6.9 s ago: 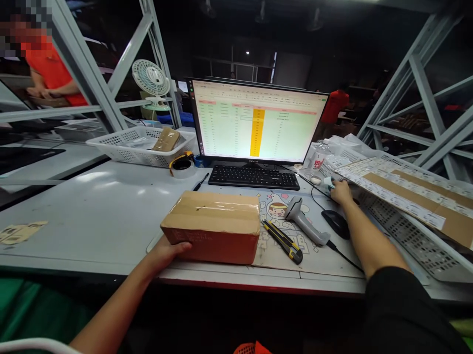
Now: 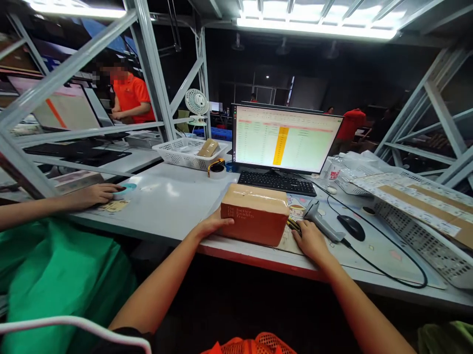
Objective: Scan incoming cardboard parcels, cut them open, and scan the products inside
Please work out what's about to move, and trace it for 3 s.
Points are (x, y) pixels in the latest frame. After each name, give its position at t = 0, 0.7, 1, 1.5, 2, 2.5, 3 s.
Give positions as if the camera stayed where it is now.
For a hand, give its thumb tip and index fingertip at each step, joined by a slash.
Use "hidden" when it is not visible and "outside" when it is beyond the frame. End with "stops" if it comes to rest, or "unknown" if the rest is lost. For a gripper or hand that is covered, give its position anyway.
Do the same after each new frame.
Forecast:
black and yellow utility knife: (294, 226) (233, 191) (231, 192) (310, 199) (301, 223) (301, 227) (301, 227)
left hand: (235, 221)/(239, 198) (238, 226)/(236, 195) (238, 226)/(235, 194) (237, 223)/(238, 197) (254, 214)/(253, 197) (250, 215)/(254, 202) (255, 238)/(260, 212)
right hand: (295, 230)/(295, 224) (250, 191)/(230, 189) (244, 190)/(230, 189) (328, 203)/(305, 198) (300, 221)/(288, 209) (284, 192)/(274, 192) (273, 179)/(276, 186)

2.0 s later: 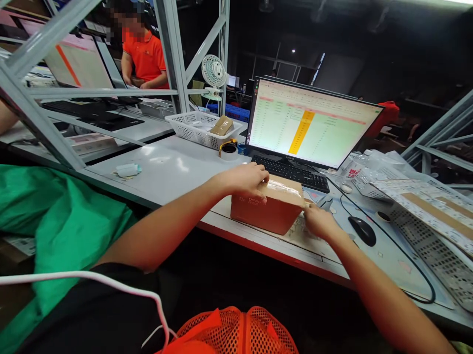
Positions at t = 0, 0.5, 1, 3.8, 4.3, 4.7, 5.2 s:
brown cardboard box with clear tape: (268, 203) (269, 202) (269, 195) outside hidden hidden hidden
white product box: hidden hidden (272, 192) hidden (258, 198) (264, 189) (284, 184)
gray handheld barcode scanner: (325, 206) (325, 206) (325, 206) (325, 206) (325, 206) (328, 210) (306, 236)
left hand: (265, 203)/(266, 186) (260, 203)/(265, 191) (263, 228)/(272, 202) unknown
right hand: (309, 216)/(298, 202) (300, 185)/(288, 183) (290, 169)/(291, 177) outside (406, 254)/(404, 245) (325, 220)/(331, 213) (313, 255)/(317, 249)

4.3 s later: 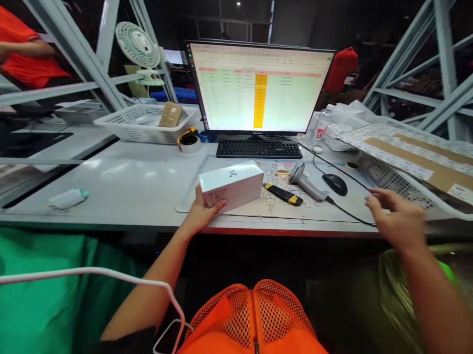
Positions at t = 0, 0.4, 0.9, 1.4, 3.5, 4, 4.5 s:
white product box: (231, 186) (233, 175) (252, 165) (220, 182) hidden hidden hidden
gray handheld barcode scanner: (307, 183) (304, 178) (280, 211) (301, 180) (309, 185) stops
left hand: (224, 202)/(211, 187) (215, 183)/(211, 182) (245, 176)/(231, 176) (214, 192)/(196, 184) unknown
right hand: (372, 200)/(371, 192) (303, 188)/(308, 179) (290, 227)/(293, 221) (301, 189)/(302, 178) unknown

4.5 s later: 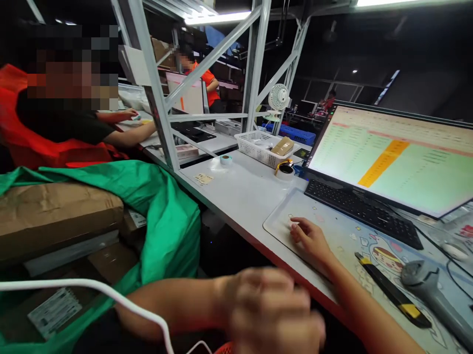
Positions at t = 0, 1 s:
white and teal label roll: (225, 160) (255, 169)
left hand: (292, 310)/(296, 287) (256, 171)/(254, 169)

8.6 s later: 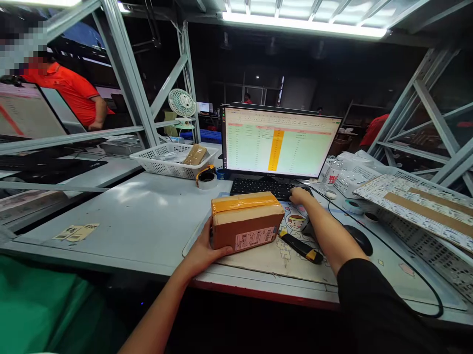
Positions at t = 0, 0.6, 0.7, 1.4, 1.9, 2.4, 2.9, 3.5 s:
cardboard box with yellow tape: (246, 222) (247, 224) (247, 225) (235, 217) (216, 230) (221, 234) (217, 237) (210, 238)
black and yellow utility knife: (300, 247) (301, 236) (303, 234) (306, 273) (290, 261) (266, 251) (252, 247) (246, 255)
left hand: (231, 247)/(215, 214) (230, 251)/(215, 216) (230, 253)/(215, 216) (226, 241)/(207, 217) (210, 251)/(205, 208) (214, 254)/(209, 213) (211, 256)/(211, 215) (190, 271)/(168, 219)
right hand: (285, 199)/(289, 197) (293, 221)/(286, 222) (290, 212)/(288, 216) (282, 242)/(283, 245) (270, 227)/(264, 216) (252, 222)/(246, 205) (255, 241)/(250, 231) (253, 233)/(233, 221)

